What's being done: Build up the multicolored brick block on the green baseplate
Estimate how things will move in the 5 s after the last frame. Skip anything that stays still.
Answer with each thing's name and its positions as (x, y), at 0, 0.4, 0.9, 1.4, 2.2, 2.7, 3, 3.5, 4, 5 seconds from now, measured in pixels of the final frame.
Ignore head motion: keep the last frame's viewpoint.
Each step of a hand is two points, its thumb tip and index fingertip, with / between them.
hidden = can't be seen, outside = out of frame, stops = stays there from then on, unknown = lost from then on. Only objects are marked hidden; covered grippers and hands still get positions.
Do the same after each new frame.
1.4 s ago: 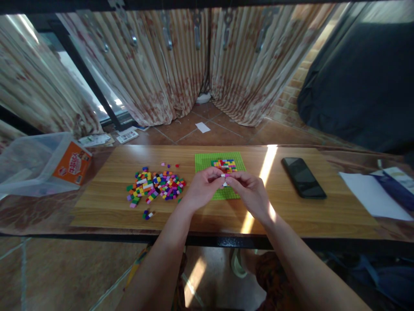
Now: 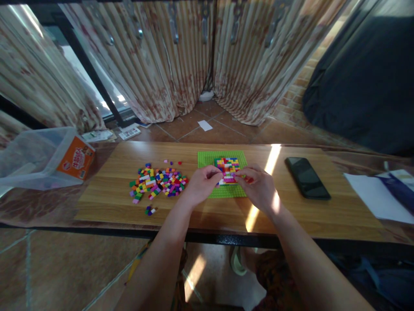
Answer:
small white brick: hidden hidden hidden (226, 176) (220, 173) (220, 174) (221, 174) (225, 175) (234, 173) (235, 178)
left hand: (224, 175)/(223, 179) (223, 176)/(223, 178) (224, 176)/(224, 179) (231, 178)/(229, 181) (223, 173)/(222, 176) (223, 175)/(221, 177) (222, 176)/(222, 177) (226, 179)/(227, 176) (231, 180)/(230, 176) (226, 184)/(230, 179)

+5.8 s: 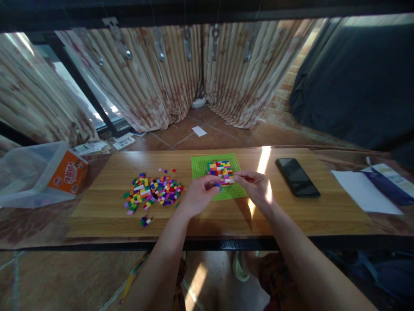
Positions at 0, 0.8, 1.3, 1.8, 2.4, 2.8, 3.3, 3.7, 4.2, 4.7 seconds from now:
small blue-violet brick: (219, 187) (218, 172) (218, 174) (217, 175) hidden hidden hidden hidden hidden hidden
left hand: (220, 189)/(225, 182) (216, 172)/(217, 169) (216, 174)/(217, 172) (215, 175)/(217, 173) (215, 176)/(219, 176) (190, 172)/(194, 169) (152, 193)/(157, 187) (167, 183)/(168, 180) (221, 176)/(215, 175) (223, 175)/(219, 175)
right hand: (234, 176)/(234, 176) (225, 166)/(222, 160) (226, 168)/(223, 163) (225, 169)/(222, 165) (222, 175)/(223, 168) (226, 177)/(225, 168) (228, 177)/(227, 168) (230, 170)/(232, 164) (218, 175)/(216, 175) (228, 171)/(226, 172)

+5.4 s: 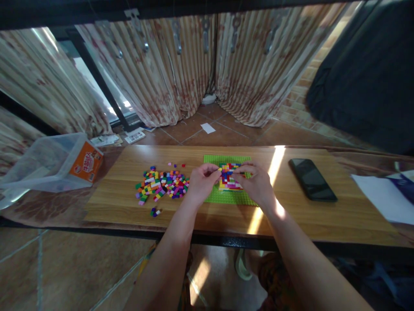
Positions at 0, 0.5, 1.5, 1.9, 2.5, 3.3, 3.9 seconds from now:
left hand: (223, 172)/(220, 172) (225, 176)/(224, 175) (234, 179)/(230, 176) (218, 171)/(218, 166) (217, 174)/(219, 171) (218, 175)/(218, 172) (222, 177)/(225, 175)
right hand: (233, 174)/(232, 173) (233, 174)/(232, 174) (232, 173)/(230, 177) (235, 172)/(235, 172) (231, 173)/(227, 175) (233, 173)/(232, 171) (232, 171)/(241, 161)

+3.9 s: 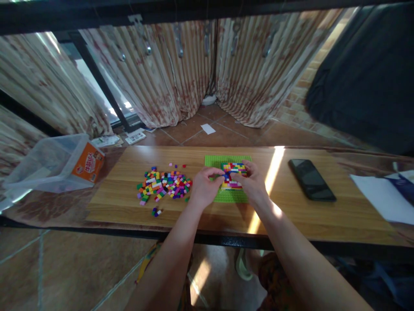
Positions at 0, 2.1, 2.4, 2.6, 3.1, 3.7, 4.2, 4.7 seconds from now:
left hand: (222, 178)/(225, 175) (211, 171)/(214, 173) (156, 177)/(161, 172) (151, 187)/(153, 182) (157, 199)/(160, 196) (158, 190)/(162, 186) (159, 194)/(156, 180) (160, 192)/(155, 178)
right hand: (232, 171)/(241, 161) (235, 176)/(241, 165) (238, 177)/(244, 167) (242, 178)/(247, 167) (241, 179)/(246, 168) (241, 176)/(246, 168) stops

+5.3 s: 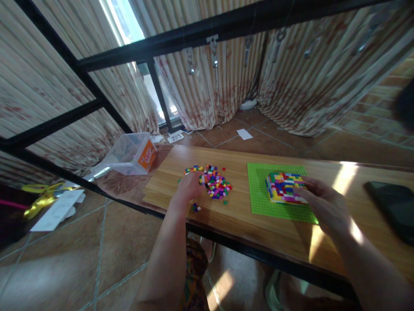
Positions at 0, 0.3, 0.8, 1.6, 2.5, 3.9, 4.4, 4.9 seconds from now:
left hand: (202, 186)/(204, 176) (204, 185)/(203, 177) (200, 183)/(202, 180) (204, 181)/(204, 183) (285, 190)/(279, 189) (276, 189)/(274, 188) (277, 190)/(275, 190) (286, 190)/(280, 190)
right hand: (292, 187)/(298, 179) (292, 187)/(298, 179) (292, 187)/(296, 179) (293, 186)/(297, 178) (283, 187)/(277, 187) (292, 188)/(292, 186) (291, 188)/(292, 185) (293, 185)/(289, 182)

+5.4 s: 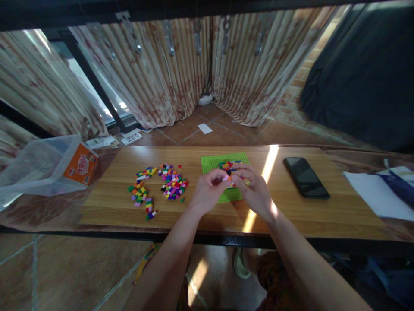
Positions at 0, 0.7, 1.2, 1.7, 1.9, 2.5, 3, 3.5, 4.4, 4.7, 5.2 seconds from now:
small pink brick: (225, 178) (217, 174) (218, 174) (219, 176) (221, 176) (227, 179) (226, 184) hidden hidden hidden hidden
small white brick: hidden hidden hidden hidden hidden (231, 184) (227, 193) (230, 198) (227, 188) (226, 179) (230, 186)
left hand: (233, 180)/(229, 182) (224, 178)/(221, 179) (224, 179)/(221, 179) (224, 179)/(222, 180) (225, 180)/(226, 178) (232, 181)/(229, 179) (228, 187)/(228, 176) (233, 193)/(233, 174) (227, 185)/(228, 175) (231, 181)/(227, 174) (229, 184)/(230, 172)
right hand: (232, 176)/(229, 179) (236, 176)/(233, 178) (237, 176)/(234, 176) (238, 176)/(233, 177) (235, 175)/(231, 175) (236, 176)/(234, 177) (232, 172)/(229, 172) (234, 170)/(230, 171) (236, 168)/(233, 169) (228, 174)/(225, 178) (233, 175)/(232, 176)

